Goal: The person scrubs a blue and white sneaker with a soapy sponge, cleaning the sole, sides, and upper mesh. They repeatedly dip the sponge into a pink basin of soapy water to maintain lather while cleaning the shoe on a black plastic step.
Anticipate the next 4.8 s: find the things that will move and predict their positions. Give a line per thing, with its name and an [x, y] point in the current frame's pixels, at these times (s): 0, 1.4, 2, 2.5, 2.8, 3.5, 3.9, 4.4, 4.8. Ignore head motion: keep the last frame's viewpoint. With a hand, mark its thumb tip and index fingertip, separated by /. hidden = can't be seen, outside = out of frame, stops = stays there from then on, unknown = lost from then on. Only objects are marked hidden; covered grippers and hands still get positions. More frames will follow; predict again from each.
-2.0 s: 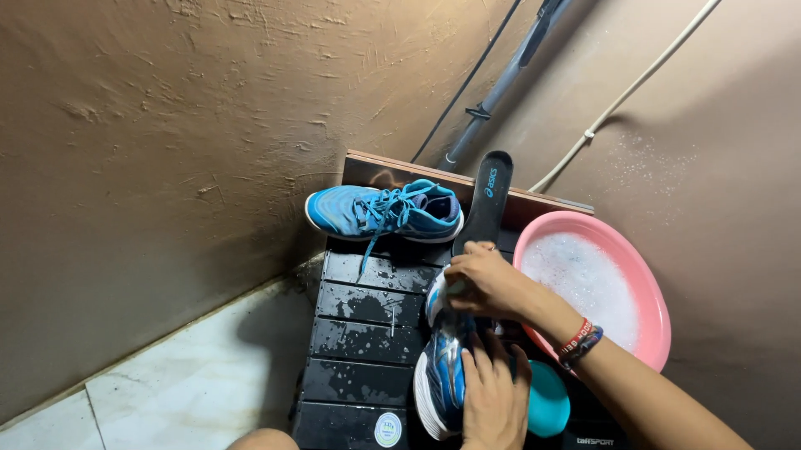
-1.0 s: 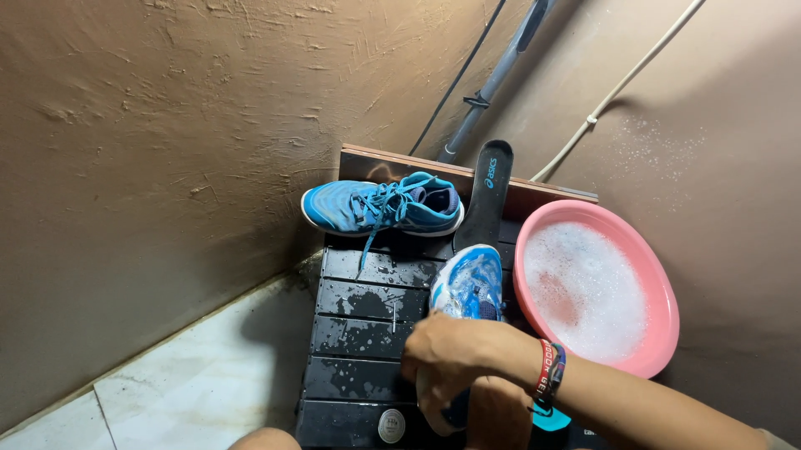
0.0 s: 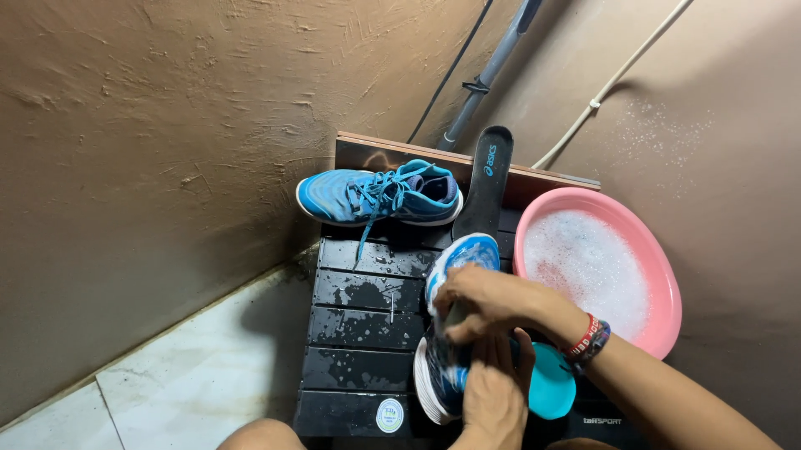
blue and white sneaker: [451, 344] [449, 334] [446, 325] [459, 327] [456, 327] [483, 342] [476, 297] stops
mint green scrubber brush: [453, 315] hidden [466, 233] [584, 264] [574, 272] [558, 267] [575, 249] [571, 237] [575, 238]
left hand: [521, 377]/[517, 331] [516, 368]/[513, 339] [513, 362]/[512, 325] [488, 298]/[434, 275] [457, 289]/[416, 271] [488, 310]/[446, 282] [475, 295]/[462, 239] [470, 307]/[478, 250] [472, 301]/[472, 250]
right hand: [453, 340]/[446, 324] [428, 259]/[431, 263] [449, 233]/[490, 240] [567, 259]/[593, 283] [556, 266]/[585, 287] [543, 264]/[570, 279] [570, 246]/[579, 263] [562, 237]/[571, 234] [561, 245]/[578, 234]

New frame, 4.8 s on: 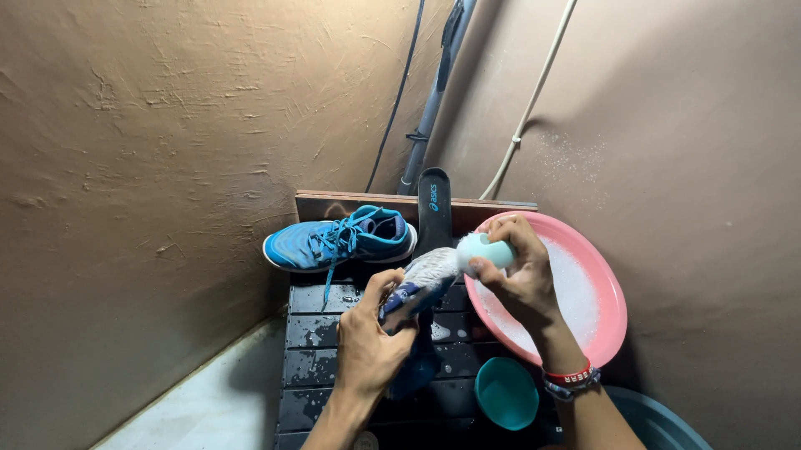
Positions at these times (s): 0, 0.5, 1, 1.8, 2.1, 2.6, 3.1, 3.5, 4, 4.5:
blue and white sneaker: [416, 315] [422, 322] [429, 327] [430, 332] [422, 338] [422, 339] [419, 347] [419, 342] stops
mint green scrubber brush: [484, 254] [479, 270] [476, 264] [475, 251] [467, 262] [465, 244] [459, 270] [467, 264] [453, 253] [461, 249]
left hand: [411, 320]/[405, 276] [437, 321]/[427, 264] [437, 312]/[426, 274] [430, 326]/[423, 284] [417, 319]/[413, 279] [417, 307]/[424, 275] [414, 316]/[420, 285] [414, 320]/[420, 284] [412, 317]/[416, 285] [416, 305]/[420, 270]
right hand: [473, 261]/[488, 250] [468, 284]/[485, 269] [459, 280]/[481, 261] [465, 257]/[478, 250] [460, 271]/[470, 254] [459, 247]/[463, 235] [450, 280]/[454, 258] [472, 265]/[467, 252] [461, 250]/[452, 244] [455, 246]/[460, 242]

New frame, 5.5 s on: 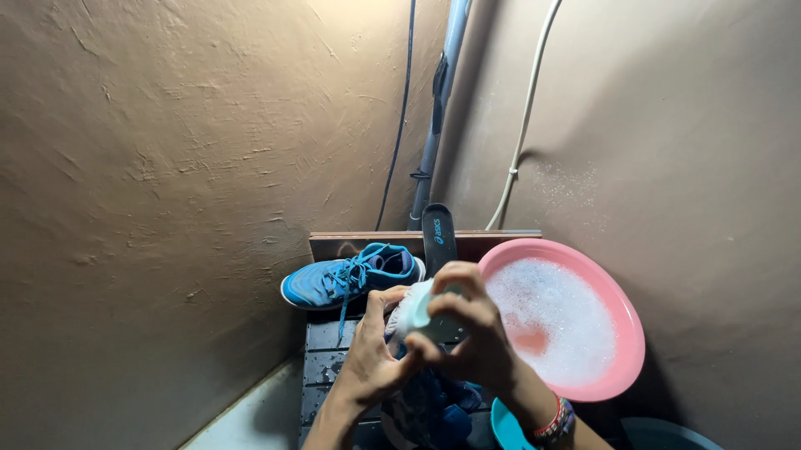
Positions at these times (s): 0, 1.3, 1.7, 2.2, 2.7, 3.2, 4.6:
blue and white sneaker: [423, 387] [430, 389] [440, 397] [450, 395] [453, 383] [450, 409] [413, 373]
mint green scrubber brush: [428, 312] [426, 307] [435, 316] [437, 322] [454, 304] [431, 345] [451, 311]
left hand: [427, 347]/[407, 297] [441, 344]/[412, 294] [438, 353]/[403, 281] [441, 362]/[404, 291] [455, 366]/[420, 301] [454, 371]/[410, 298] [430, 374]/[419, 326]
right hand: [409, 335]/[433, 318] [403, 320]/[422, 299] [408, 334]/[424, 310] [412, 341]/[424, 314] [429, 318]/[451, 300] [407, 378]/[417, 342] [442, 316]/[453, 302]

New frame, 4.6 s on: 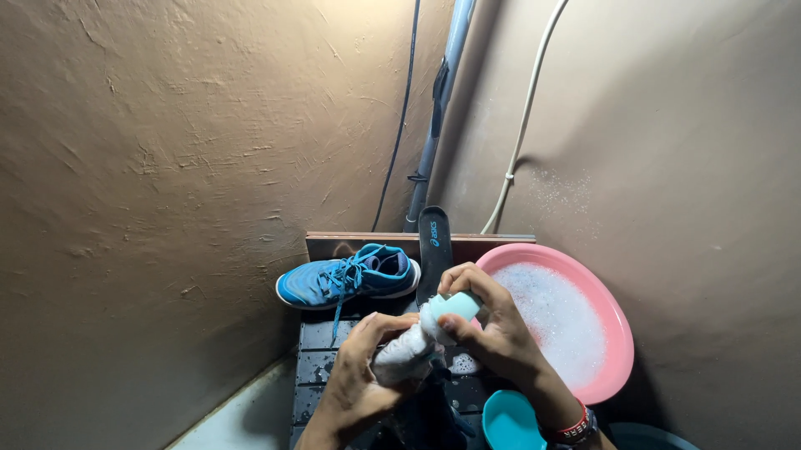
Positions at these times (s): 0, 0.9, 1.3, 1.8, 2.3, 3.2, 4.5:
blue and white sneaker: [411, 375] [396, 368] [397, 369] [402, 376] [399, 356] [388, 347] [398, 353]
mint green scrubber brush: [449, 314] [433, 316] [429, 319] [423, 322] [425, 315] [418, 329] [441, 297]
left hand: [427, 377]/[418, 328] [395, 339]/[392, 313] [381, 343]/[380, 321] [386, 348]/[380, 325] [380, 333]/[371, 315] [357, 326]/[347, 313] [375, 344]/[352, 290]
right hand: [441, 319]/[451, 306] [425, 300]/[429, 314] [419, 303]/[436, 325] [412, 310]/[428, 327] [428, 293]/[442, 318] [406, 313]/[422, 332] [445, 286]/[432, 283]

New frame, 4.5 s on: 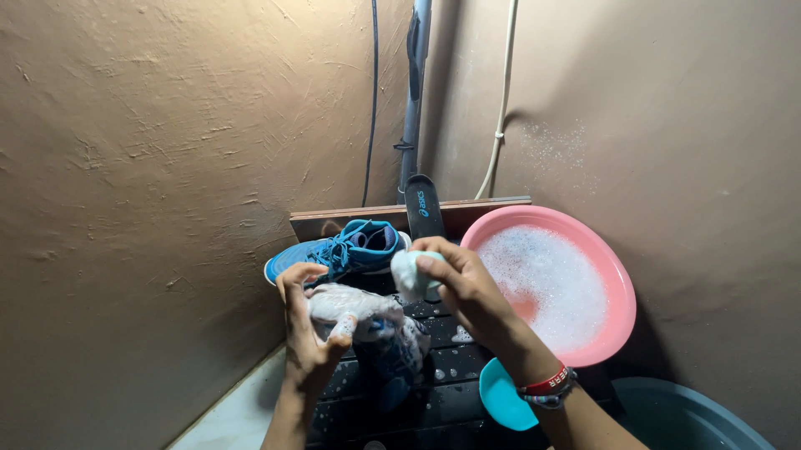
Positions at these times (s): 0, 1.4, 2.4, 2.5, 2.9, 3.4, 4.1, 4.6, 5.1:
blue and white sneaker: [376, 333] [364, 317] [369, 322] [369, 322] [371, 327] [389, 325] [397, 337] [394, 317] [385, 335]
mint green scrubber brush: [417, 273] [396, 304] [420, 271] [428, 269] [505, 270] [526, 305] [513, 301] [513, 294] [464, 281]
left hand: [349, 326]/[324, 272] [336, 312]/[321, 271] [321, 308]/[339, 269] [334, 305]/[334, 267] [333, 299]/[337, 266] [355, 324]/[365, 267] [410, 314]/[357, 271] [372, 294]/[343, 273] [353, 288]/[328, 273]
right hand: [419, 261]/[408, 258] [386, 306]/[408, 311] [409, 275]/[415, 265] [417, 268]/[421, 257] [489, 267]/[507, 274] [505, 302]/[536, 297] [499, 304]/[514, 287] [501, 289]/[516, 284] [458, 283]/[459, 268]

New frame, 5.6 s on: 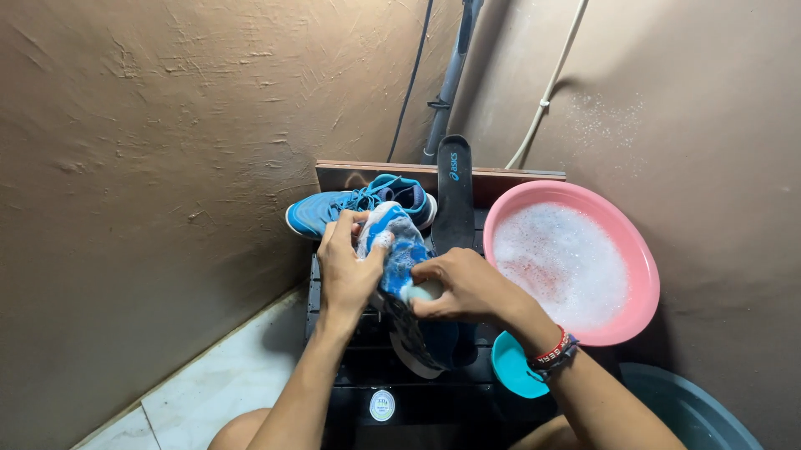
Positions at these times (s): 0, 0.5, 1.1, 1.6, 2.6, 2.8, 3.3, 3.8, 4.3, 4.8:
blue and white sneaker: [405, 285] [407, 289] [401, 298] [403, 310] [378, 303] [381, 301] [385, 318] [390, 320] [395, 317] [415, 320]
mint green scrubber brush: [423, 294] [427, 313] [443, 290] [470, 313] [404, 305] [382, 299] [382, 310] [394, 303] [408, 297] [420, 296]
left hand: [386, 236]/[371, 214] [388, 240]/[370, 218] [368, 248]/[344, 231] [343, 274]/[327, 266] [327, 272]/[316, 262] [325, 264]/[317, 265] [330, 263]/[326, 243] [351, 262]/[341, 240] [352, 243]/[349, 256] [348, 252]/[349, 268]
right hand: [409, 304]/[413, 289] [408, 336]/[426, 324] [432, 304]/[443, 301] [468, 317]/[481, 319] [402, 319]/[411, 306] [383, 312]/[388, 299] [381, 318]/[385, 307] [391, 316]/[395, 299] [405, 311]/[409, 295] [417, 299]/[427, 296]

